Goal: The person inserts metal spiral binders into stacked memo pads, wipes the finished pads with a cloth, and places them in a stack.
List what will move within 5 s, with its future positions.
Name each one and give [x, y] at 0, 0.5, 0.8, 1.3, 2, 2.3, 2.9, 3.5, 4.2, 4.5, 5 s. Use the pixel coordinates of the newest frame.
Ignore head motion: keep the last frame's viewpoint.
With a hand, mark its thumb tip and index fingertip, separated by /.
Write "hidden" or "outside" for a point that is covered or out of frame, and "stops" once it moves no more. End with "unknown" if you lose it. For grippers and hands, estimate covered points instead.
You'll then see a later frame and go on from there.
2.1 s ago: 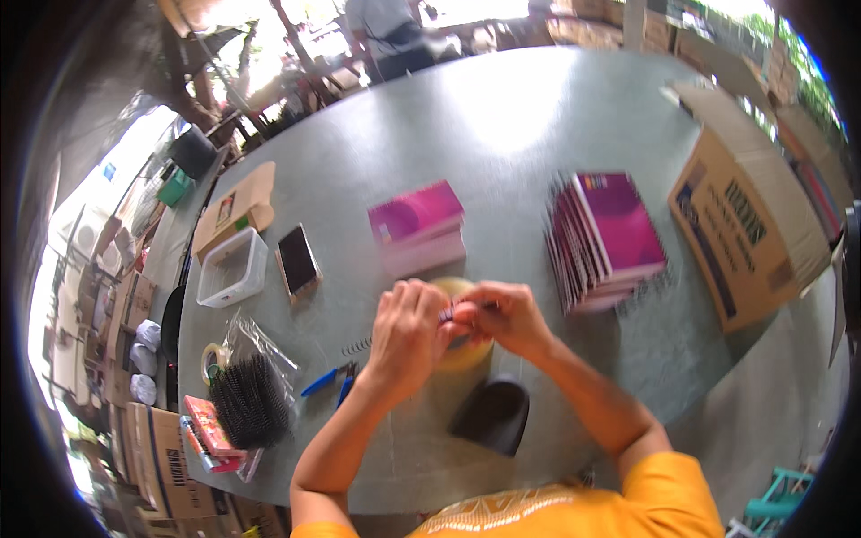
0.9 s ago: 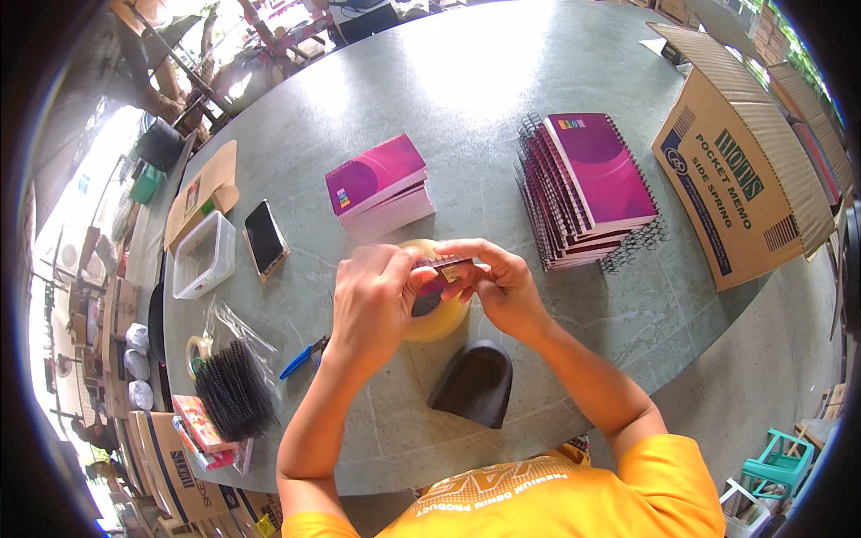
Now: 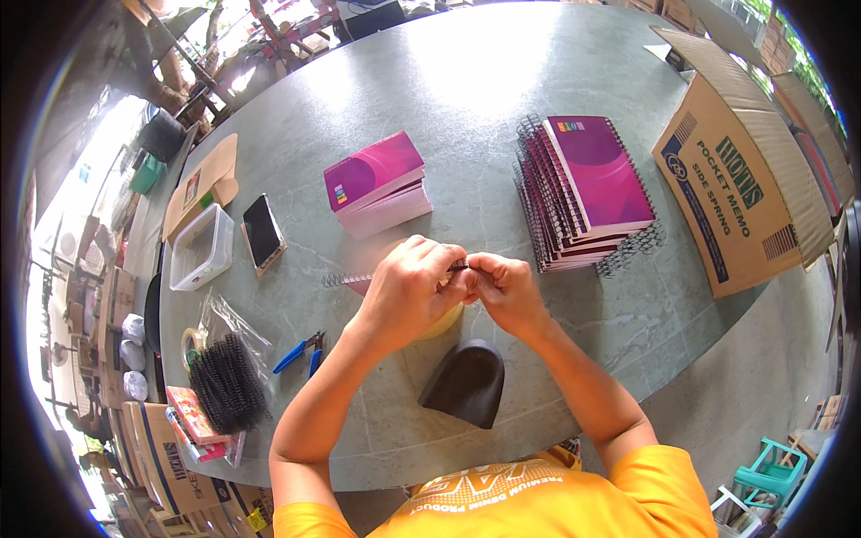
magenta memo pad: [404, 278] [425, 294] [636, 95] [602, 172] stops
magenta memo pad: [373, 171] [373, 171] [373, 171] [373, 171] [377, 167] [377, 170] [402, 268] [392, 277] [396, 268] [388, 280] [400, 272]
black spiral coil: [390, 276] [403, 291] [600, 98] [638, 174] [638, 174] [638, 174] [638, 174] [638, 174] [638, 174] [638, 174] hidden
left hand: [457, 278]/[459, 262] [440, 301]/[445, 274] [405, 252]/[381, 217] [540, 165]/[497, 141] [372, 209]/[364, 185] [346, 222]/[351, 199] [270, 349]/[260, 355] [246, 338]/[237, 346] [240, 357]/[232, 365] [215, 358]/[210, 365] [222, 336]/[218, 329]
right hand: [462, 274]/[453, 268] [452, 297]/[435, 276] [609, 206]/[602, 159] [619, 181]/[613, 130] [721, 259]/[718, 236] [491, 278]/[493, 238] [417, 263]/[416, 257] [415, 279]/[408, 273] [412, 269]/[405, 258] [385, 278]/[382, 268] [392, 270]/[393, 260]

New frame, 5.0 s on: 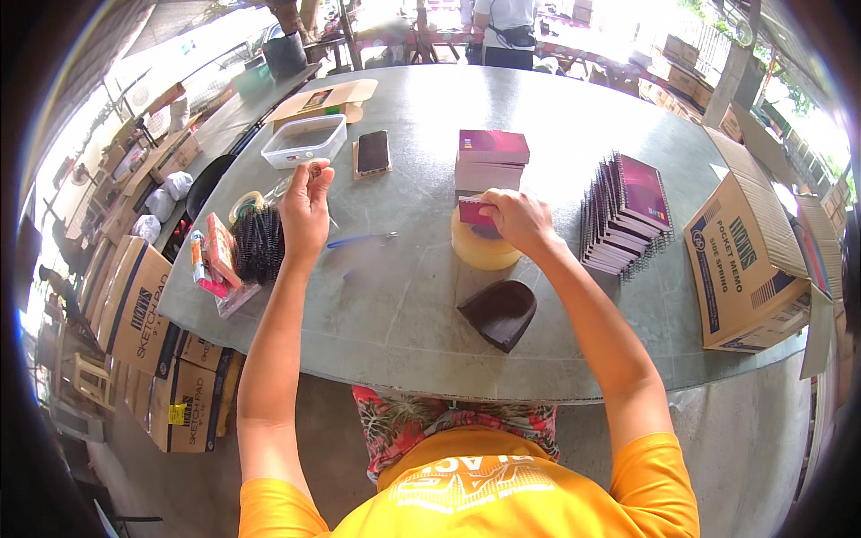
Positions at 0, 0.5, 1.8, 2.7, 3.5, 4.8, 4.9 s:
magenta memo pad: [484, 213] [484, 211] [494, 204] [490, 204] [497, 200] [504, 222] [500, 216]
black curved rubber pad: [499, 313] [499, 313] [499, 313] [499, 313] [503, 311] [452, 188] [479, 215]
black spiral coil: [299, 182] [280, 219] [403, 232] [443, 207] [432, 192] [484, 223] [458, 203]
left hand: [332, 176]/[328, 173] [281, 193]/[282, 192] [437, 202]/[445, 201] [447, 209]/[447, 216] [482, 274]/[478, 250] [458, 196]/[465, 173] [464, 205]/[476, 182]
right hand: [481, 207]/[482, 203] [485, 211]/[487, 201] [481, 212]/[481, 207] [463, 209]/[465, 204] [463, 206]/[463, 189] [504, 234]/[497, 219] [504, 237]/[495, 222]

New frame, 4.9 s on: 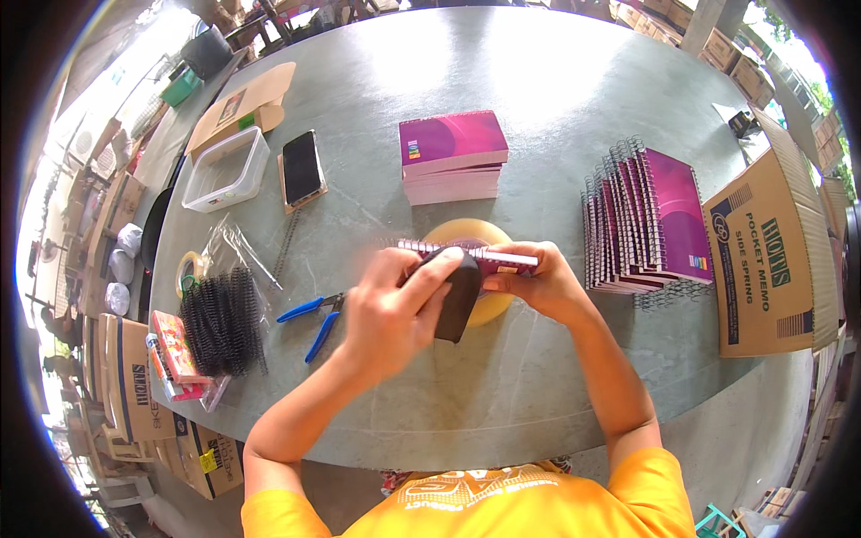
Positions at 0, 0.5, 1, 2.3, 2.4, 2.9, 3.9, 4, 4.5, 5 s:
magenta memo pad: [478, 258] [504, 260] [497, 273] [460, 281] [457, 285] [653, 242] [667, 204] [680, 206] stops
magenta memo pad: [452, 139] [452, 139] [452, 139] [452, 139] [452, 139] [452, 139] [452, 139] [452, 139] [492, 155] [464, 113]
black curved rubber pad: [447, 296] [477, 292] [471, 370] stops
black spiral coil: [417, 246] [423, 245] [483, 271] [434, 264] [431, 271] [624, 209] [685, 204] [701, 218] hidden hidden
left hand: [423, 278]/[433, 251] [450, 270]/[469, 238] [472, 288]/[475, 259] [510, 286]/[518, 279] [512, 288]/[519, 281] [575, 234]/[576, 185] [623, 129]/[612, 131] [612, 144]/[581, 112] [450, 176]/[456, 157] [426, 145]/[436, 132]
right hand: [487, 283]/[472, 264] [486, 281]/[468, 264] [495, 277]/[482, 262] [510, 288]/[507, 269] [511, 289]/[507, 268] [691, 262]/[696, 234] [692, 207]/[691, 177] [713, 212]/[723, 181] [522, 183]/[552, 144] [510, 184]/[539, 154]

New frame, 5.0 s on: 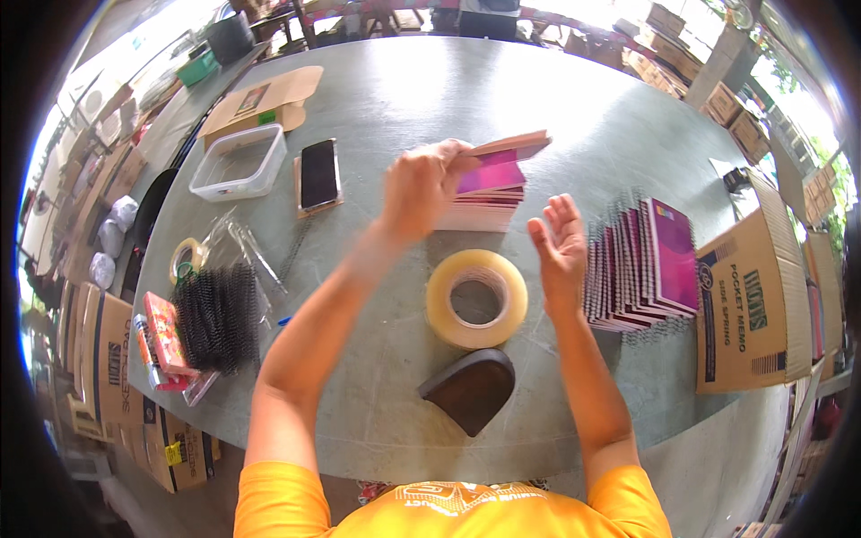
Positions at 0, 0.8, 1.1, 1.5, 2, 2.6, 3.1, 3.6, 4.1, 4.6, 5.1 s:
magenta memo pad: [495, 148] [468, 269] [485, 271] [489, 277] [485, 272] [486, 272] [476, 278] [493, 269] [474, 280] [471, 287] [485, 283]
black curved rubber pad: [471, 390] [471, 390] [471, 390] [471, 390] [471, 390] [471, 390] [491, 396] [451, 317] [400, 300] [387, 274] [413, 272]
black spiral coil: [293, 247] [339, 247] [364, 247] [407, 247] [414, 271] [405, 272] [407, 284] [428, 265] [440, 271] [438, 271] [471, 276]
left hand: [459, 173]/[470, 163] [386, 260]/[396, 221] [399, 271]/[408, 223] [401, 260]/[403, 248] [419, 271]/[420, 268] [415, 276]/[416, 261] [496, 398]/[488, 361] [462, 342]/[474, 307] [378, 293]/[379, 265] [415, 308]/[430, 284] [429, 274]/[445, 249]
right hand: [530, 221]/[556, 196] [466, 277]/[477, 267] [466, 277]/[470, 272] [451, 275]/[454, 273] [459, 268]/[447, 260] [449, 268]/[448, 254] [471, 277]/[474, 255] [507, 270]/[501, 255] [489, 286]/[485, 268] [490, 282]/[487, 270] [488, 293]/[482, 273]

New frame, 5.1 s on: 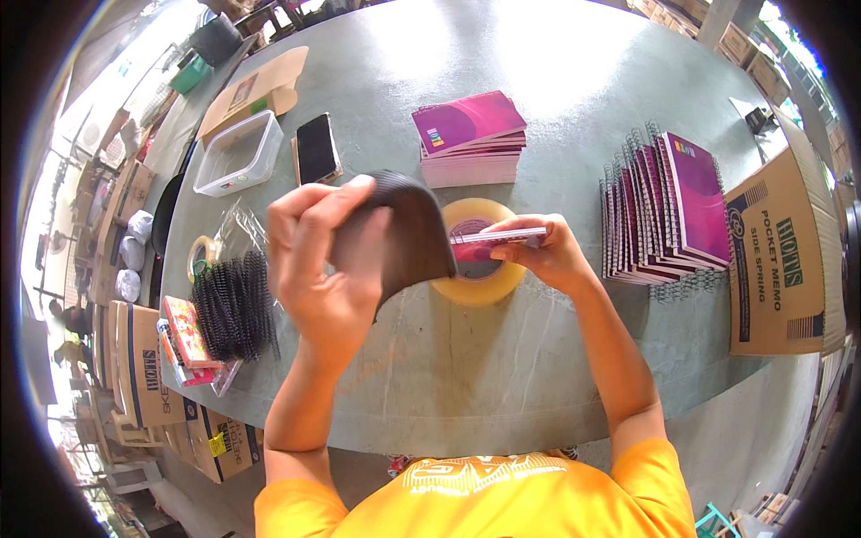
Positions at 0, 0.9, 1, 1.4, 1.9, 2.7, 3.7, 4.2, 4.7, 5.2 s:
magenta memo pad: [487, 243] [525, 244] [529, 245] [506, 245] [487, 242] [707, 193] [700, 201] stops
magenta memo pad: [468, 122] [468, 122] [468, 122] [468, 122] [468, 122] [468, 122] [523, 224] [481, 229] stops
black curved rubber pad: [397, 242] [500, 281] [493, 259] [498, 356] stops
black spiral coil: [464, 238] [486, 242] [488, 242] [500, 244] [442, 230] [684, 189] hidden hidden hidden hidden
black spiral coil: hidden hidden hidden hidden hidden hidden hidden [262, 276] [305, 265] [389, 246]
left hand: [417, 241]/[425, 212] [492, 252]/[513, 235] [487, 245]/[504, 222] [495, 237]/[495, 215] [529, 251]/[535, 237] [476, 211]/[464, 185] [423, 270]/[429, 265] [277, 278]/[266, 278] [414, 268]/[415, 225] [389, 256]/[391, 240]
right hand: [492, 254]/[483, 233] [501, 255]/[480, 236] [499, 258]/[482, 238] [509, 253]/[498, 219] [518, 254]/[507, 245] [698, 245]/[709, 202] [513, 235]/[503, 217] [472, 240]/[478, 226] [443, 231]/[456, 228] [413, 242]/[448, 237]

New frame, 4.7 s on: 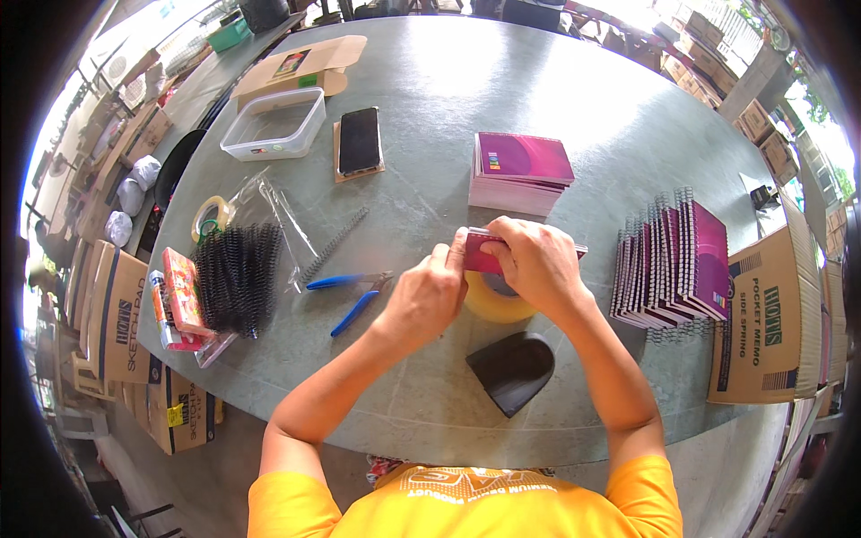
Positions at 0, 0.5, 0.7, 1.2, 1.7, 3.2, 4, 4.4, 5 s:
magenta memo pad: [511, 252] [518, 251] [519, 249] [521, 246] [522, 248] [524, 246] [545, 256] [548, 257] [538, 254]
black curved rubber pad: [513, 371] [513, 371] [513, 371] [513, 371] [513, 371] [458, 218] [523, 219] [550, 286] [517, 376]
black spiral coil: [335, 248] [436, 247] [441, 246] [434, 232] [382, 217] [487, 231] [522, 248] [449, 232] [518, 246]
left hand: [448, 274]/[458, 233] [435, 257]/[438, 242] [453, 255]/[451, 241] [439, 233]/[435, 224] [476, 264]/[459, 245] [464, 241]/[476, 215] [495, 227]/[508, 198] [520, 277]/[540, 257] [521, 259]/[526, 220]
right hand: [488, 245]/[499, 244] [457, 249]/[490, 251] [462, 246]/[485, 240] [476, 239]/[473, 226] [478, 244]/[477, 227] [529, 255]/[524, 237] [529, 266]/[518, 246] [524, 268]/[513, 249] [545, 254]/[537, 236]

